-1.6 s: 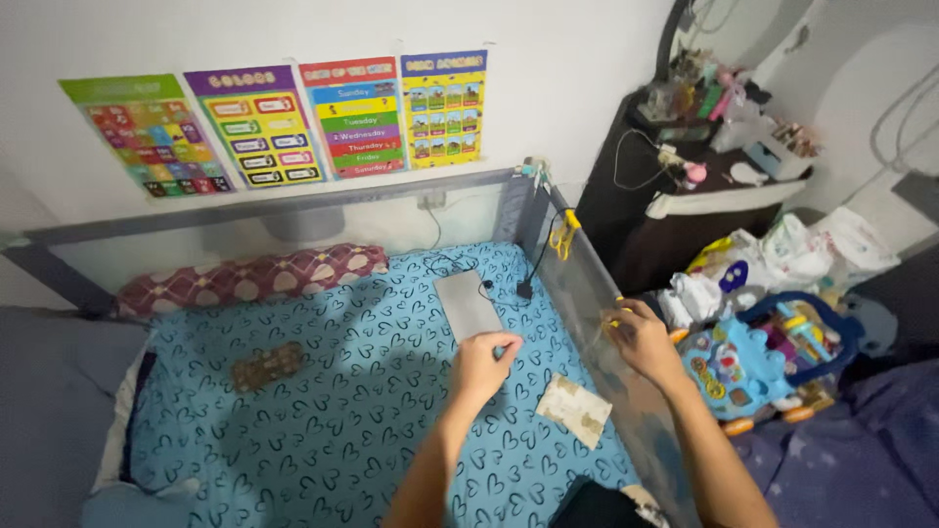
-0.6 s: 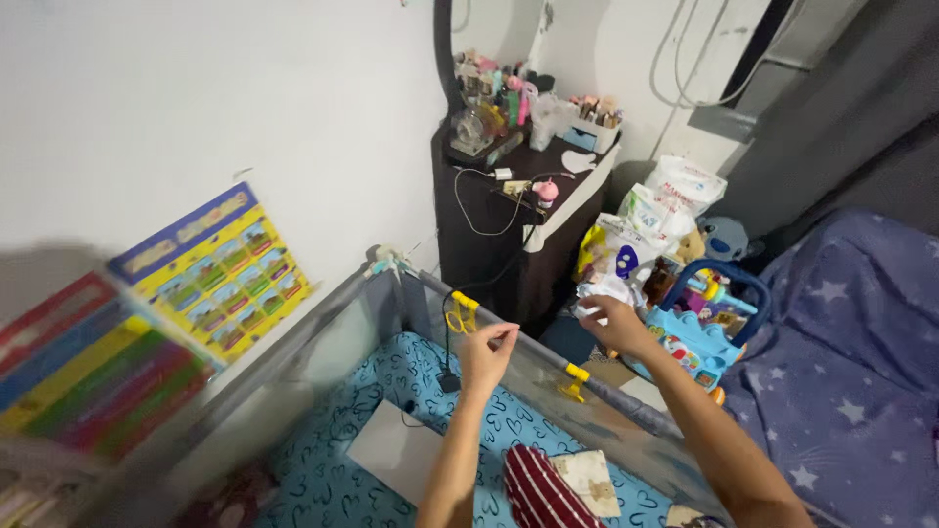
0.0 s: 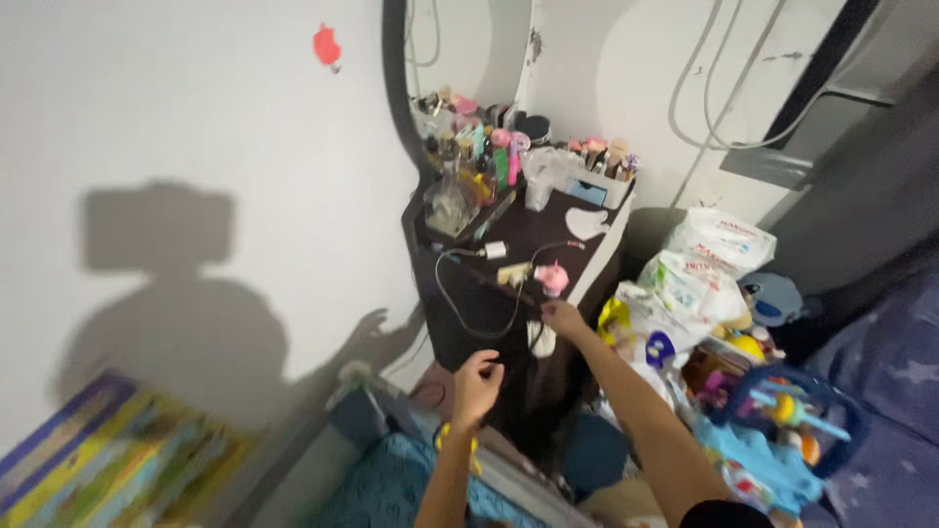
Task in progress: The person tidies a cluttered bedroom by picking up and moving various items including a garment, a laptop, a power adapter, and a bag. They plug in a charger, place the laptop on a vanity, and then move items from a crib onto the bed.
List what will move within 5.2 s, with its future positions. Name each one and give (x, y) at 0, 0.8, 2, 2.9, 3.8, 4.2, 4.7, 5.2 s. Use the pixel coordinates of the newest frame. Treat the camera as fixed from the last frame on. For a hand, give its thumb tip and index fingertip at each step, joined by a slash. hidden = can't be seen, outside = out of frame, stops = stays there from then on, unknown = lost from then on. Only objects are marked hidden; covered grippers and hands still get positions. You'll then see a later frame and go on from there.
black laptop power adapter with white plug: hidden hidden (522, 287) (408, 330) (382, 304) (360, 320) (360, 335) (381, 316)
black and cream power strip: (514, 273) (510, 271) (500, 253) (495, 264) (445, 216) (364, 109) (378, 134) (377, 98)
left hand: (500, 364)/(494, 353) (511, 322)/(500, 315) (502, 263)/(502, 240) (428, 340)/(428, 342) (400, 310)/(400, 301) (383, 329)/(380, 325) (381, 343)/(378, 348) (398, 324)/(397, 314)
right hand: (536, 312)/(539, 303) (500, 285)/(512, 285) (514, 294)/(515, 289) (460, 313)/(457, 301) (425, 205)/(422, 207) (348, 59)/(345, 59) (370, 92)/(366, 96) (459, 201)/(455, 198)

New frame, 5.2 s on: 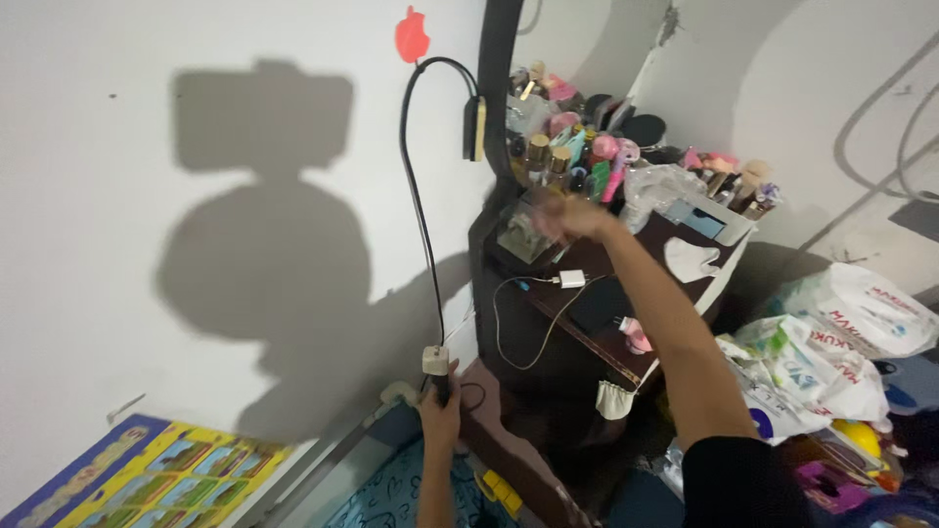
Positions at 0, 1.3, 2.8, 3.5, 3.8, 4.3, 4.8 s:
black laptop power adapter with white plug: (436, 364) (444, 244) (431, 276) (443, 311) (472, 320) (463, 316) (430, 282)
black and cream power strip: (474, 128) (474, 128) (474, 128) (454, 157) stops
white USB charger with cable: (572, 279) (495, 161) (469, 161) (469, 172) stops
pink pig night light: (637, 336) (637, 336) (637, 336) (637, 336) (639, 335) (643, 334) (544, 246)
left hand: (454, 380)/(453, 363) (457, 259)/(453, 271) (451, 289)/(448, 302) (460, 321)/(455, 341) (487, 335)/(478, 351) (485, 327)/(478, 314) (465, 293)/(443, 286)
right hand: (543, 226)/(538, 220) (488, 171)/(498, 144) (461, 170)/(474, 148) (453, 190)/(465, 152) (526, 209)/(533, 175) (627, 353)/(643, 312) (540, 265)/(543, 237)

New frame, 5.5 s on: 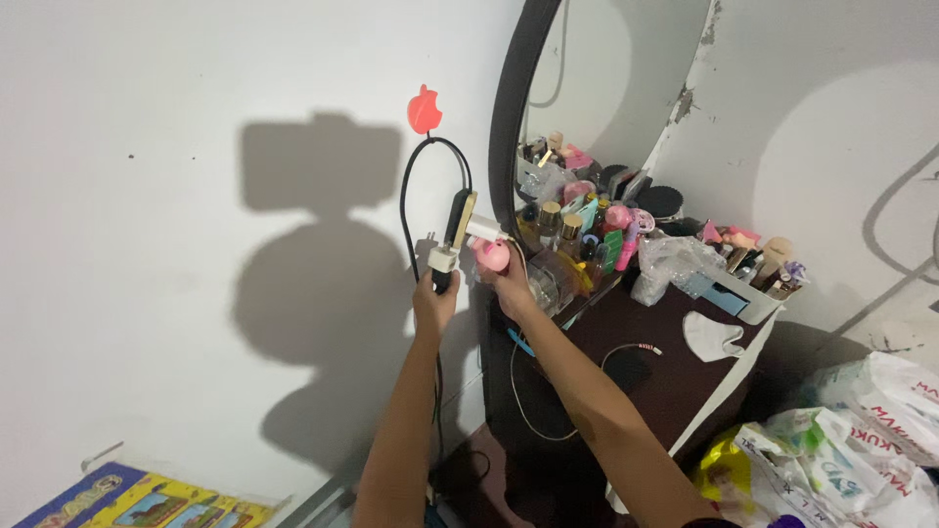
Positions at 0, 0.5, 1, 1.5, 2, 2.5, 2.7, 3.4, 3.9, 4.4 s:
black laptop power adapter with white plug: (442, 263) (438, 244) (430, 242) (441, 252) (435, 305) (410, 375) (361, 448) outside outside outside
left hand: (456, 272)/(445, 267) (451, 255)/(442, 249) (446, 251)/(442, 254) (453, 266)/(446, 252) (456, 313)/(450, 317) (429, 386)/(429, 388) (389, 453)/(387, 459) outside outside outside
right hand: (481, 271)/(497, 239) (479, 282)/(494, 251) (471, 275)/(490, 246) (465, 267)/(489, 243) (468, 287)/(498, 258) (464, 396)/(460, 381) (449, 481)/(443, 468) outside outside outside

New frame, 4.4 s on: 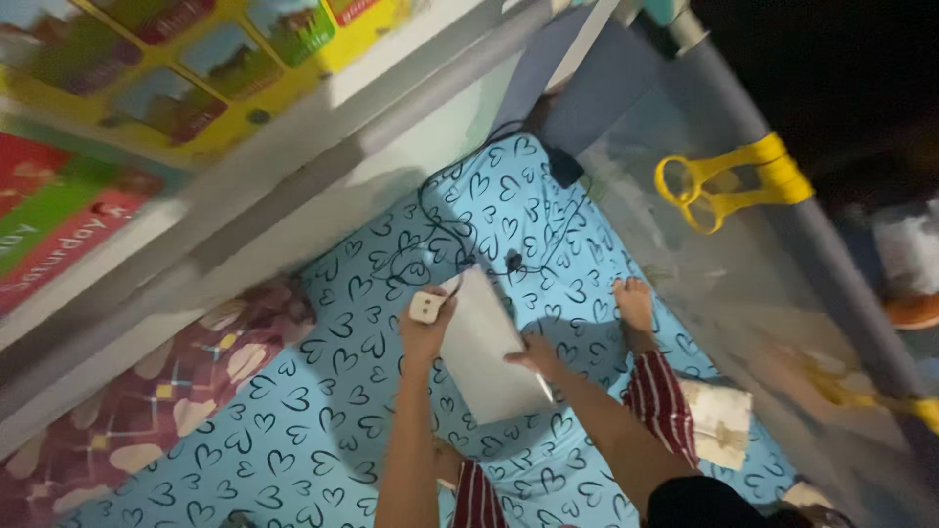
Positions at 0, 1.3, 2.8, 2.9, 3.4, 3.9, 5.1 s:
silver laptop: (491, 349) outside outside outside outside outside outside
black laptop power adapter with white plug: (425, 308) hidden outside outside outside outside outside
right hand: (501, 358)/(512, 343) outside outside outside outside outside outside

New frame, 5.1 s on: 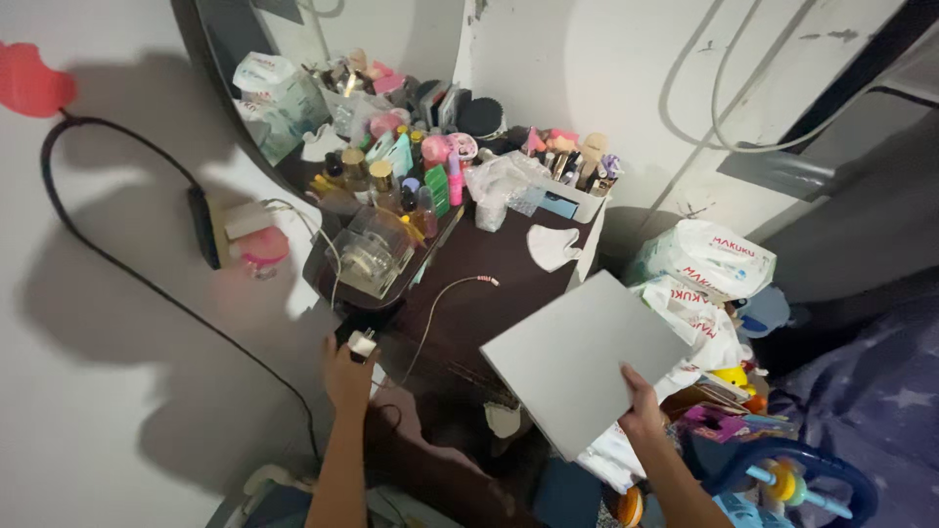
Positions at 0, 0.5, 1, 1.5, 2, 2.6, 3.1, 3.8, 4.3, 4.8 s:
silver laptop: (584, 361) (563, 330) (529, 318) (505, 306) (502, 306) stops
black laptop power adapter with white plug: (361, 345) (429, 332) (403, 348) (400, 356) (418, 352) (410, 374) (384, 352) (399, 339) (346, 396) outside
white face mask: (553, 246) (553, 246) (553, 246) (553, 246) (553, 246) (555, 240) (560, 223) (580, 253) (543, 350) (361, 519)
left hand: (377, 353)/(351, 343) (426, 350)/(419, 340) (412, 354)/(401, 349) (410, 356)/(397, 354) (427, 351)/(415, 344) (428, 362)/(421, 362) (405, 344)/(399, 349) (407, 348)/(395, 350) (371, 392)/(364, 400) (306, 526)/(286, 487)
right hand: (624, 363)/(614, 359) (597, 322)/(593, 318) (561, 306)/(554, 304) (535, 294)/(527, 295) (528, 298)/(547, 324) (574, 247)/(583, 246) (583, 223)/(588, 226) (594, 257)/(594, 257) (533, 340)/(530, 338) outside/(317, 522)

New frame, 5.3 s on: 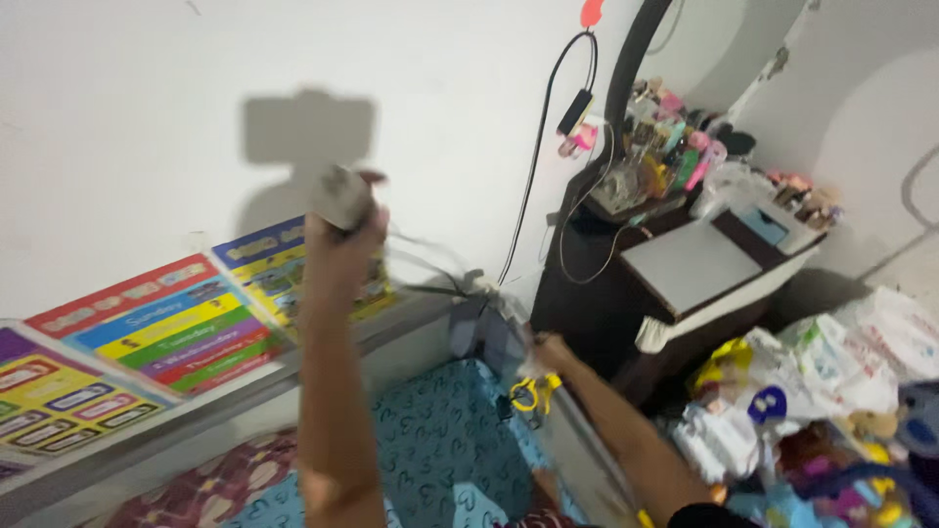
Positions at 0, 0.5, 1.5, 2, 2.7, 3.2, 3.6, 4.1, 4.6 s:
black laptop power adapter with white plug: (342, 201) (475, 368) (583, 466) (747, 503) outside outside outside outside outside
white face mask: (528, 340) (501, 366) (639, 494) outside outside outside outside outside outside
left hand: (380, 218)/(376, 189) (502, 397)/(495, 365) (604, 491)/(597, 472) outside/(757, 481) outside outside outside outside outside
right hand: (518, 342)/(531, 336) (475, 330)/(488, 337) (534, 517)/(620, 431) outside outside outside outside outside outside

